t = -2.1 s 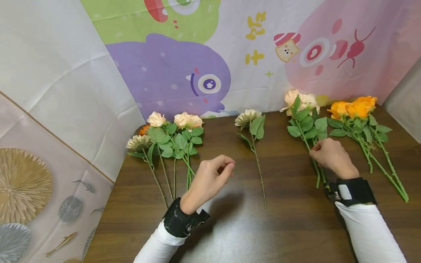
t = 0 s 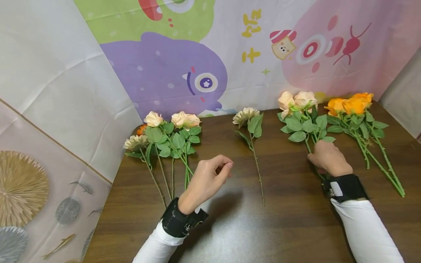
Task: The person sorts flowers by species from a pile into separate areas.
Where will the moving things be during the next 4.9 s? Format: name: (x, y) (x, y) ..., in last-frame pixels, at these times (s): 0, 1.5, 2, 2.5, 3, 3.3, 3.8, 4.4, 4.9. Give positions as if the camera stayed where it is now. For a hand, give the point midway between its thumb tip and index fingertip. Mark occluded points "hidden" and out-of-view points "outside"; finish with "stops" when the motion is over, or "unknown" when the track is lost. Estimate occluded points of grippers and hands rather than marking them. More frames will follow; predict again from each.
peach rose: (170, 142) (170, 142) (170, 142) (170, 142) (170, 142) (167, 139) (168, 134) (198, 114) (235, 121)
left hand: (229, 164) (230, 165) (216, 158) (188, 162) (187, 165) (184, 162) (179, 159) (206, 152) (237, 171)
right hand: (306, 159) (312, 161) (312, 160) (315, 160) (313, 160) (310, 152) (304, 148) (268, 151) (238, 163)

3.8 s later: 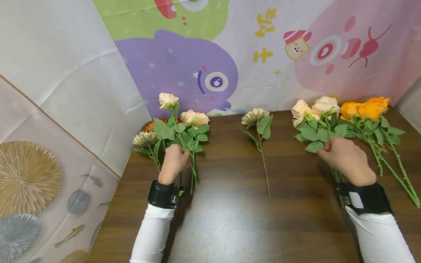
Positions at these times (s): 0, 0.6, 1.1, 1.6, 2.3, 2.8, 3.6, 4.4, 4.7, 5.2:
peach rose: (178, 131) (210, 113) (247, 121) (284, 106) (322, 127) (321, 130) (324, 128) (319, 120) stops
left hand: (187, 157) (214, 152) (245, 172) (245, 169) (243, 167) (243, 168) (239, 164) (194, 162) stops
right hand: (315, 152) (278, 153) (247, 164) (278, 145) (319, 151) (317, 155) (317, 142) (298, 128) (293, 132) (291, 133)

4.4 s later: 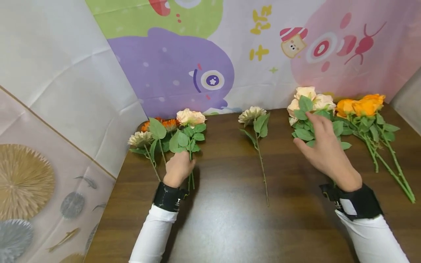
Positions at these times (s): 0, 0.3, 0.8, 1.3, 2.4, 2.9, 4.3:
peach rose: (188, 139) (188, 139) (188, 139) (191, 134) (228, 129) (245, 135) (335, 100)
left hand: (191, 161) (190, 161) (190, 161) (188, 159) (228, 161) (242, 171) (244, 167)
right hand: (295, 126) (290, 130) (288, 131) (287, 132) (251, 158) (242, 169) (320, 127)

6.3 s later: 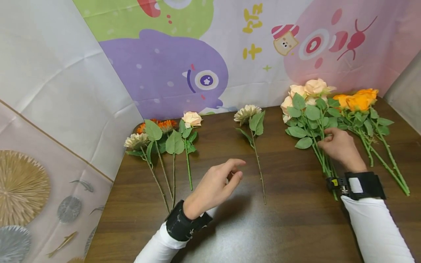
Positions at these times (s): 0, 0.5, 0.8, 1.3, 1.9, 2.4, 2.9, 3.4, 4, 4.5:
peach rose: (187, 143) (187, 143) (187, 143) (187, 143) (186, 143) (185, 139) (200, 120) (227, 117) (251, 121) (310, 99)
left hand: (240, 167) (240, 167) (225, 158) (187, 160) (188, 170) (186, 164) (195, 161) (221, 168) (243, 178) (242, 176)
right hand: (314, 137) (313, 139) (313, 133) (310, 125) (306, 125) (302, 126) (286, 133) (252, 153) (245, 159) (298, 124)

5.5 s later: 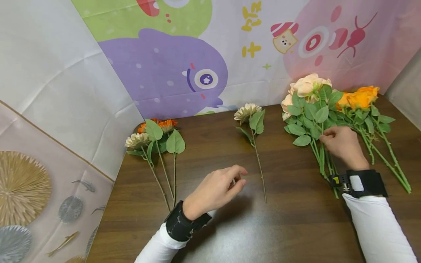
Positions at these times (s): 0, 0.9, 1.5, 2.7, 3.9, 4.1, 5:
orange gerbera daisy: (175, 149) (175, 149) (174, 148) (196, 136) (218, 136) (225, 134) (226, 136)
left hand: (242, 176) (192, 150) (175, 165) (196, 159) (218, 162) (226, 164) (224, 160)
right hand: (313, 136) (318, 130) (313, 126) (301, 128) (271, 144) (249, 159) (233, 181)

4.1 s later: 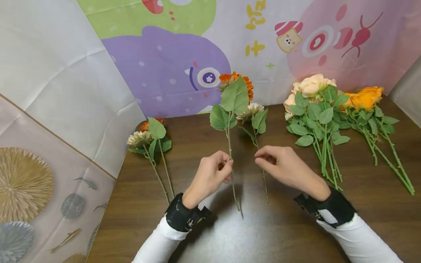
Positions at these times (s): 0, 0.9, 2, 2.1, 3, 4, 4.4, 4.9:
orange gerbera daisy: (229, 134) (230, 135) (232, 148) (232, 148) (227, 150) stops
orange gerbera daisy: (160, 144) (160, 144) (160, 144) (160, 144) (160, 144) (166, 144) (183, 134) (212, 127)
left hand: (228, 163) (227, 159) (222, 154) (222, 154) (197, 147) (168, 159) (187, 150) (216, 154)
right hand: (252, 159) (236, 181) (241, 181) (241, 182) (231, 184) (247, 158) (241, 166) (226, 185)

